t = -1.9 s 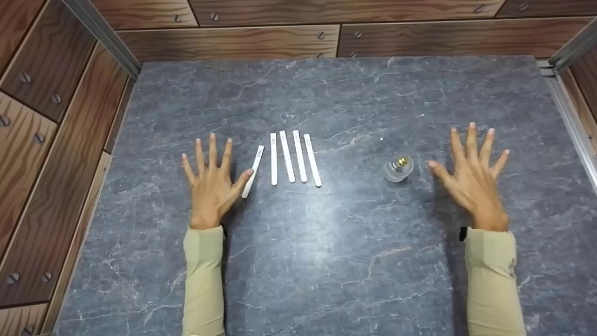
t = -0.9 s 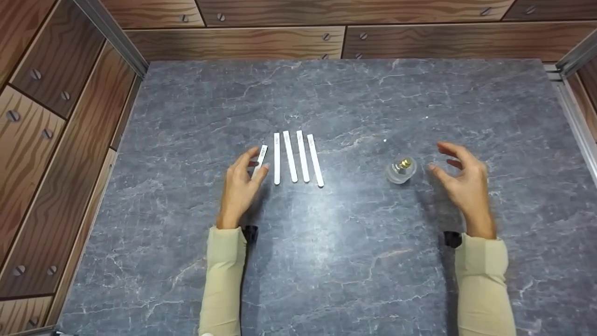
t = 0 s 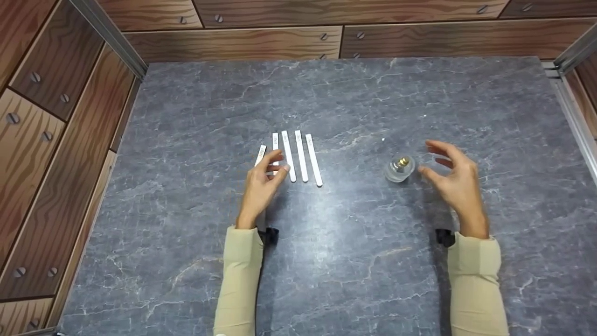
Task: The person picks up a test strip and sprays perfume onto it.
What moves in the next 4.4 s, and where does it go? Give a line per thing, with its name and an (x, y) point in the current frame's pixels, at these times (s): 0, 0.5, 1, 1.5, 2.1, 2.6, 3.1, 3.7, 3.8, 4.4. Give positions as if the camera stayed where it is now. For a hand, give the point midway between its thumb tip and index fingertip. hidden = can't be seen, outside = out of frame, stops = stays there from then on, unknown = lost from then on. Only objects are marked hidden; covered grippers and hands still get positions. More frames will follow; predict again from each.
white paper test strip: (314, 160) (314, 160) (314, 160) (314, 160) (314, 160) (316, 156) (322, 154) (333, 153) (328, 148) (320, 148)
white paper test strip: (301, 156) (301, 156) (301, 156) (301, 156) (298, 150) (289, 151) stops
left hand: (294, 164) (303, 164) (308, 167) (314, 168) (320, 169) (324, 167) (325, 170) stops
right hand: (428, 160) (424, 161) (420, 160) (420, 160) (420, 160) (420, 162) (420, 162) (417, 162) (416, 162) (411, 165)

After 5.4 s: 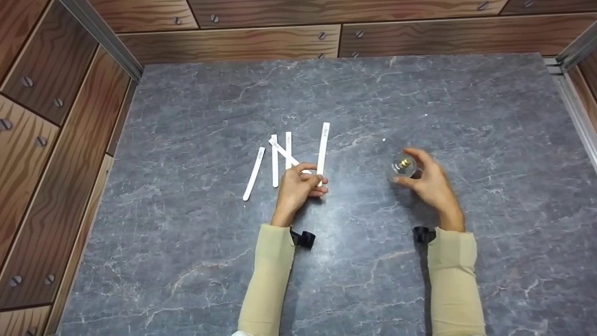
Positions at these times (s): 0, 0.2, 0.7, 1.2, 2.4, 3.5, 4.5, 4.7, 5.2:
clear glass perfume bottle with gold sprayer: (403, 167) (403, 167) (405, 167) (405, 166) (409, 162) (415, 164) (420, 164) stops
white paper test strip: (323, 152) (327, 154) (336, 154) (338, 149) (353, 158) stops
left hand: (329, 178) (332, 178) (337, 179) (342, 175) (352, 180) stops
right hand: (405, 170) (406, 171) (404, 169) (411, 160) (405, 158) (416, 161) (421, 160) stops

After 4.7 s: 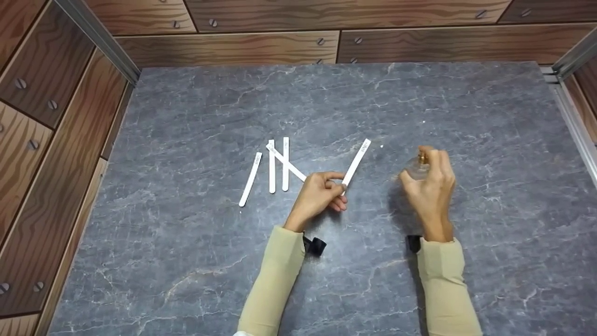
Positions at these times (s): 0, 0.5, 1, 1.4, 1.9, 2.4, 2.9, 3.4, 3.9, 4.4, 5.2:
white paper test strip: (354, 165) (353, 165) (353, 164) (355, 166) (356, 166) (354, 165) (348, 149) (354, 129) (358, 117) (355, 117) (347, 110)
left hand: (353, 187) (353, 187) (352, 185) (354, 187) (355, 188) (354, 187) (348, 171) (354, 154) (361, 140) (362, 139) (353, 131)

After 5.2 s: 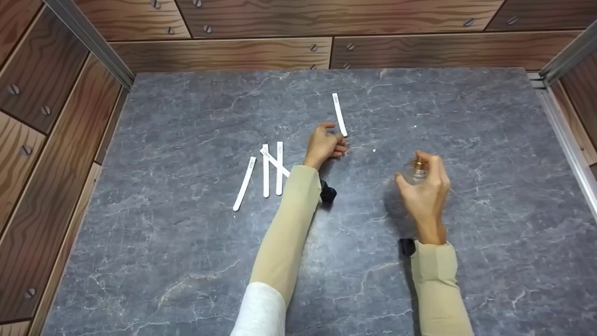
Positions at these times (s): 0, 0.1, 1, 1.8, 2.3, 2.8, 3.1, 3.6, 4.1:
white paper test strip: (279, 168) (279, 168) (279, 168) (279, 168) (279, 168) (279, 168) (279, 168) (285, 155) (288, 159)
left hand: (346, 136) (346, 137) (319, 154) (300, 169) (287, 171) (291, 175) (292, 173) (293, 165) (287, 172)

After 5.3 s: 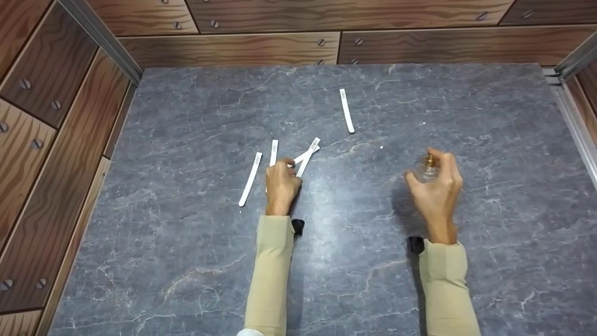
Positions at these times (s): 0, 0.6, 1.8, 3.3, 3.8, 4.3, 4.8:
clear glass perfume bottle with gold sprayer: (427, 172) (427, 171) (415, 174) stops
white paper test strip: (307, 159) (324, 159) (344, 169) stops
left hand: (303, 176) (322, 179) (347, 188) stops
right hand: (424, 166) (423, 166) (410, 169) (410, 173) (410, 173) (413, 171) (415, 169)

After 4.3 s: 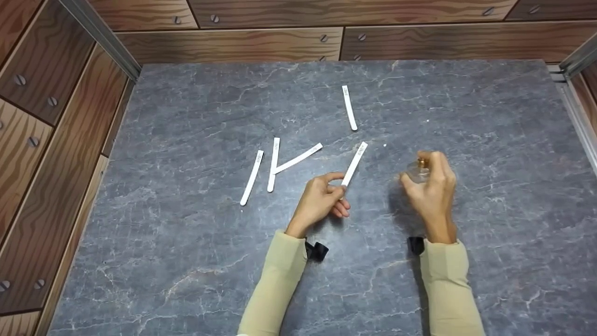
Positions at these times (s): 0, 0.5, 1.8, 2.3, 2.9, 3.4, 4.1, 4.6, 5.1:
clear glass perfume bottle with gold sprayer: (420, 172) (422, 171) (421, 172) (422, 172) (428, 171) stops
white paper test strip: (353, 167) (352, 167) (353, 167) (352, 166) (352, 158) (360, 145) (372, 122) (375, 115) (370, 113)
left hand: (355, 186) (355, 186) (354, 186) (355, 185) (355, 179) (362, 165) (373, 147) (380, 140) (378, 134)
right hand: (417, 170) (419, 167) (418, 170) (419, 170) (427, 167) stops

